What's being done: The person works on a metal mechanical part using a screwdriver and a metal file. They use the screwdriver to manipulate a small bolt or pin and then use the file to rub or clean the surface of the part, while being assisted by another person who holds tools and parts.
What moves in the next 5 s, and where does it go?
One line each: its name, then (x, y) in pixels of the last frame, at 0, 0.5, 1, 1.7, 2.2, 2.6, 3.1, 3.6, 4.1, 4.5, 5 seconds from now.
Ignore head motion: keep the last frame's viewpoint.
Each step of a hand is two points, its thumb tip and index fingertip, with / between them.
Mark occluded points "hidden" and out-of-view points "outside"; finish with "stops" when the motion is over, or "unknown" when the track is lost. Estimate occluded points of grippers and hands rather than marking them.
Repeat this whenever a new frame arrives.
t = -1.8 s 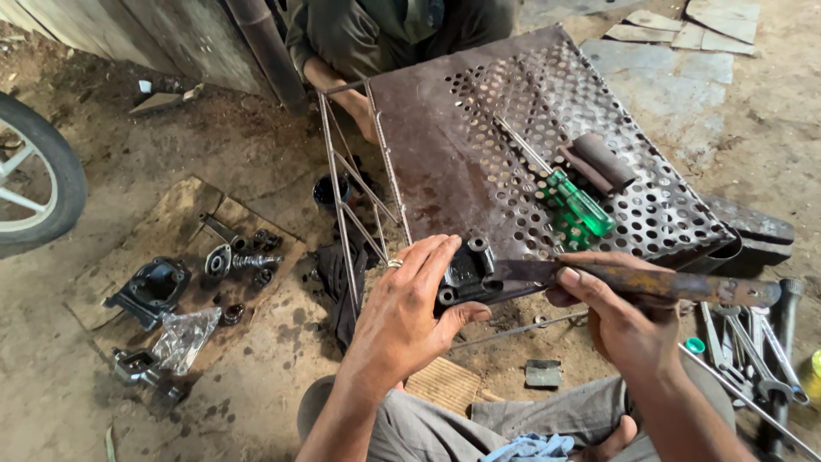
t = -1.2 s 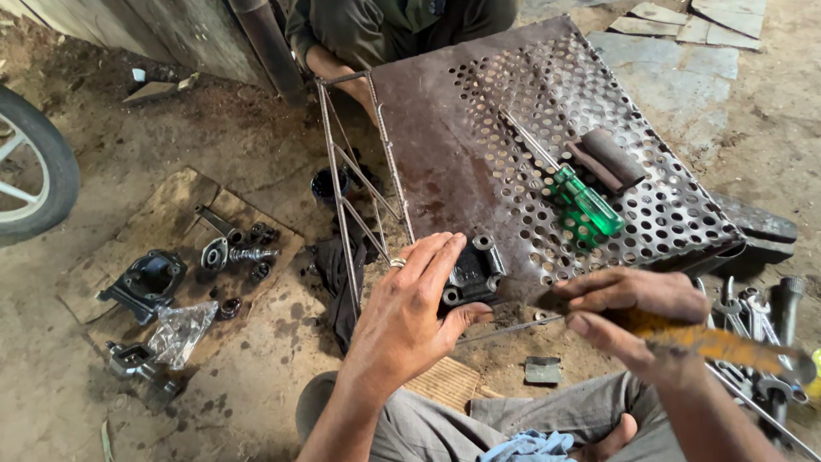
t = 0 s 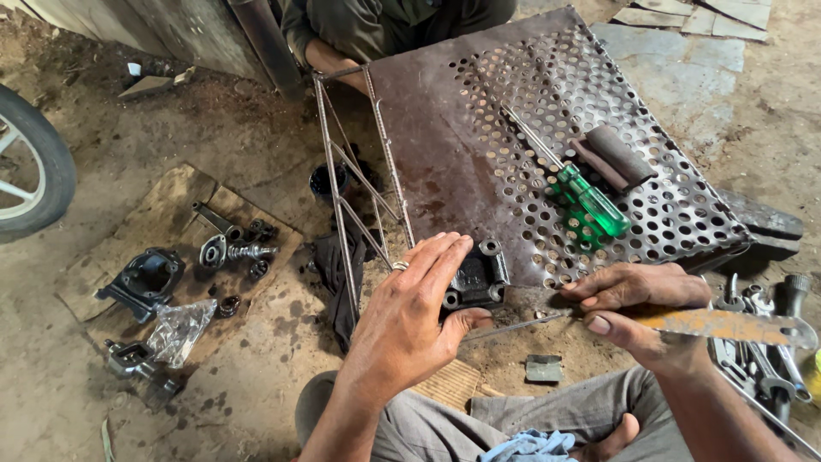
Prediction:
rusty yellow saw blade (file): (663, 320) (679, 323) (671, 343) (662, 318) (662, 357) (601, 405) (581, 414) (562, 421) (560, 423) (571, 407) (620, 417)
left hand: (485, 322)/(463, 242) (479, 318)/(465, 241) (483, 319)/(462, 242) (479, 323)/(463, 242) (483, 319)/(465, 238) (477, 315)/(462, 236) (479, 319)/(462, 237) (474, 318)/(459, 238) (483, 323)/(461, 240) (495, 328)/(456, 234) outside/(518, 449)
right hand: (590, 318)/(592, 303) (604, 318)/(603, 300) (589, 327)/(601, 319) (581, 311)/(592, 309) (581, 330)/(595, 325) (548, 356)/(554, 349) (528, 351)/(537, 347) (517, 355)/(529, 352) (523, 365)/(540, 364) (538, 360)/(555, 354) (586, 411)/(590, 396)

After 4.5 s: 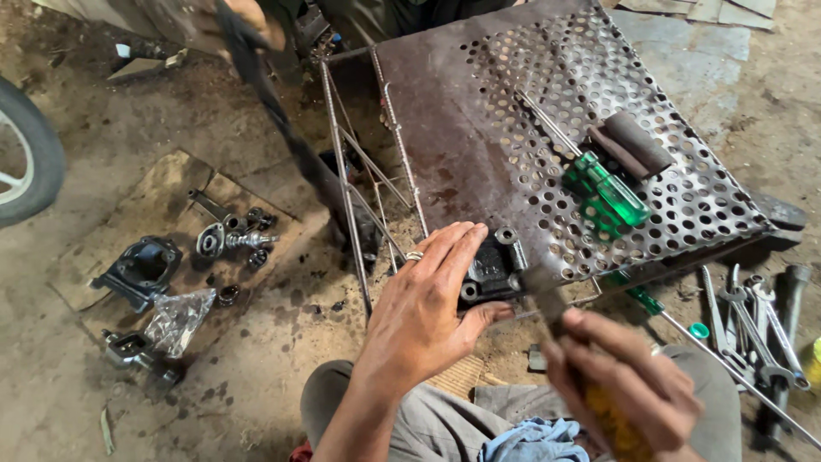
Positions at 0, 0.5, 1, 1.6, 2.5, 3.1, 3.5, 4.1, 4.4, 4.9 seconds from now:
rusty yellow saw blade (file): (597, 391) (635, 402) (613, 443) (695, 382) (690, 301) (604, 170) (630, 165) (554, 166) (522, 157) (523, 163)
light blue cloth: (532, 444) (550, 440) (497, 410) (536, 439) stops
left hand: (517, 315)/(477, 221) (527, 447)/(525, 434) (497, 414)/(478, 379) (524, 380)/(523, 346) (514, 310)/(454, 243) (504, 314)/(456, 228) (486, 304)/(463, 228) (499, 305)/(459, 229) (494, 304)/(461, 229) (492, 305)/(464, 235)
right hand: (561, 346)/(579, 339) (600, 396)/(605, 382) (554, 429)/(555, 426) (646, 377)/(642, 372) (618, 290)/(636, 271) (552, 239)/(573, 160) (559, 239)/(620, 123) (517, 251)/(555, 158) (508, 248)/(532, 171) (509, 250)/(534, 167)

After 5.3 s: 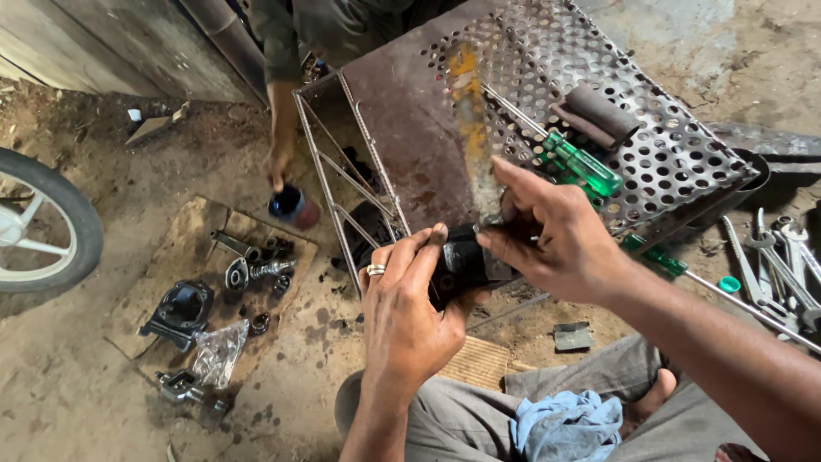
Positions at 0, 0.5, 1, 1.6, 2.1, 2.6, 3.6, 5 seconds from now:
rusty yellow saw blade (file): (477, 157) (673, 151) (632, 278) (639, 362) (612, 380) (605, 365) (638, 339) (584, 374)
right hand: (487, 239)/(497, 156) (588, 228)/(611, 191) (561, 293)/(564, 273) (581, 359)/(537, 301) (548, 323)/(521, 297) (548, 324)/(521, 295) (547, 311)/(531, 293) (537, 333)/(518, 309)

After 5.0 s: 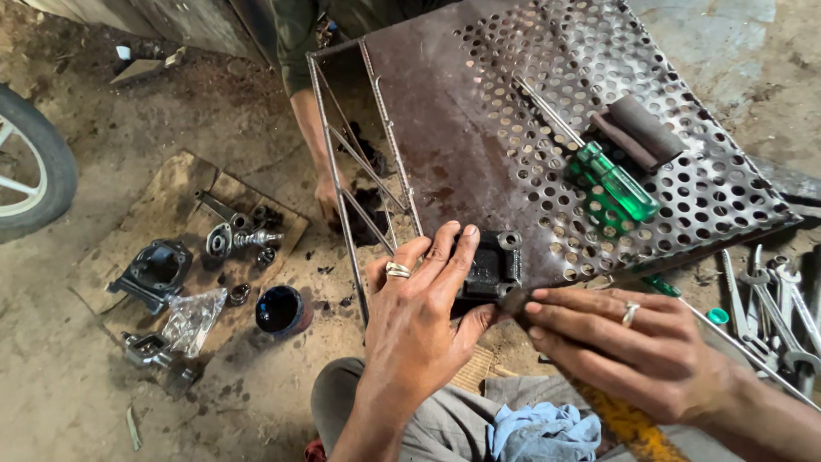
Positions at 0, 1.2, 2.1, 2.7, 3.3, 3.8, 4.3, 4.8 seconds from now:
black square metal cover with four holes: (489, 266) (491, 272) (502, 290) (498, 272) (539, 324) (562, 348) (542, 349) (532, 348)
rusty yellow saw blade (file): (609, 408) (514, 419) (726, 387) (712, 327) (680, 309) (671, 341) (664, 374) (645, 361)
left hand: (493, 317)/(468, 230) (490, 313)/(435, 207) (516, 332)/(467, 247) (507, 309)/(465, 232) (550, 375)/(486, 285) (566, 414)/(482, 285) (558, 406)/(501, 275) (543, 397)/(494, 276)
right hand: (560, 358)/(544, 331) (539, 371)/(512, 330) (626, 376)/(626, 359) (618, 340)/(627, 318) (567, 306)/(571, 292) (584, 328)/(571, 304) (571, 338)/(572, 330) (559, 335)/(554, 324)

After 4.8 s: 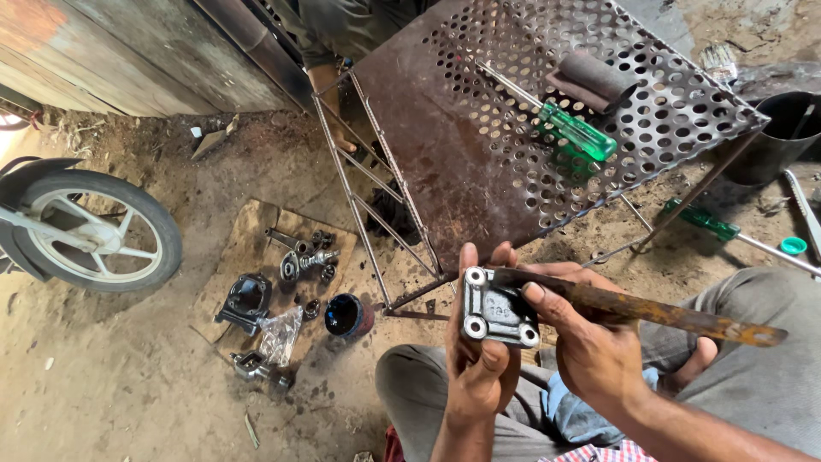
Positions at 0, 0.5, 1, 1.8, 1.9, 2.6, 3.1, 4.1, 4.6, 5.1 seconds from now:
black square metal cover with four holes: (500, 307) (495, 310) (469, 321) (476, 324) (476, 322) (474, 319) (479, 326) (478, 339) stops
rusty yellow saw blade (file): (638, 308) (613, 296) (655, 318) (640, 337) (639, 339) (641, 382) (650, 405) (647, 414) (652, 386) (650, 376)
left hand: (495, 344)/(472, 250) (504, 347)/(461, 254) (466, 360)/(449, 261) (494, 378)/(461, 266) (492, 373)/(461, 264) (510, 365)/(446, 272) (524, 362)/(451, 295) (504, 353)/(444, 332) (500, 346)/(445, 334) (508, 341)/(444, 326)
right hand: (543, 294)/(541, 286) (529, 295)/(521, 278) (566, 311)/(561, 302) (536, 330)/(540, 335) (539, 333)/(540, 340) (550, 352)/(549, 359) (549, 359)/(556, 366) (541, 364)/(549, 365) (558, 353)/(557, 364) (552, 349)/(555, 360)

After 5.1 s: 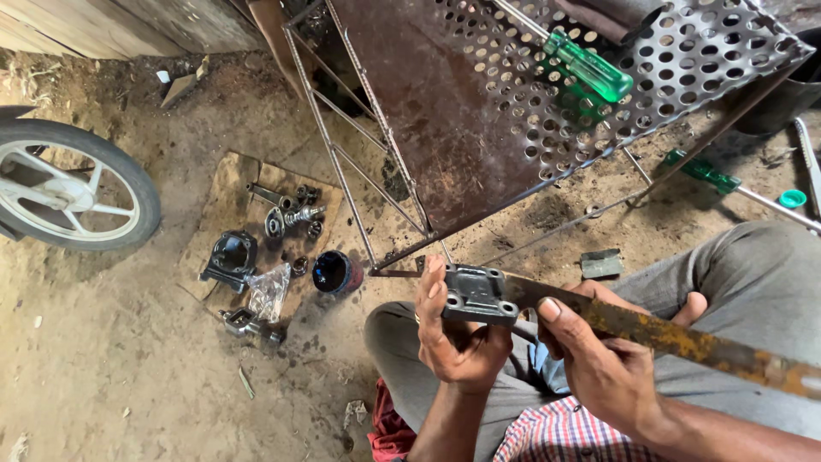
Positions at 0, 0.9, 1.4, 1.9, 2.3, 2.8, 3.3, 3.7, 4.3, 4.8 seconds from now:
black square metal cover with four holes: (477, 294) (480, 285) (486, 316) (491, 309) (486, 300) (495, 288) (503, 319) (497, 322) (495, 308) hidden
rusty yellow saw blade (file): (661, 335) (630, 296) (679, 326) (647, 293) (610, 376) (693, 317) (700, 212) (586, 75) (563, 122) (563, 122)
light blue cloth: (549, 367) (549, 367) (549, 367) (549, 367) (549, 367) (549, 367) (549, 367) (549, 367) (569, 371) (488, 305)
left hand: (509, 301)/(440, 287) (516, 300)/(446, 269) (490, 364)/(464, 272) (442, 299)/(494, 265) (426, 290)/(486, 259) (424, 283)/(497, 256) (439, 308)/(503, 287) (439, 305)/(501, 284) (413, 302)/(492, 264) (457, 293)/(508, 268)
right hand: (555, 308)/(558, 320) (568, 298)/(558, 303) (585, 314)/(587, 323) (579, 287)/(576, 287) (578, 361)/(565, 326) (627, 348)/(612, 339) (622, 328)/(610, 271) (575, 176)/(599, 98) (591, 387)/(582, 335) (544, 354)/(510, 298)

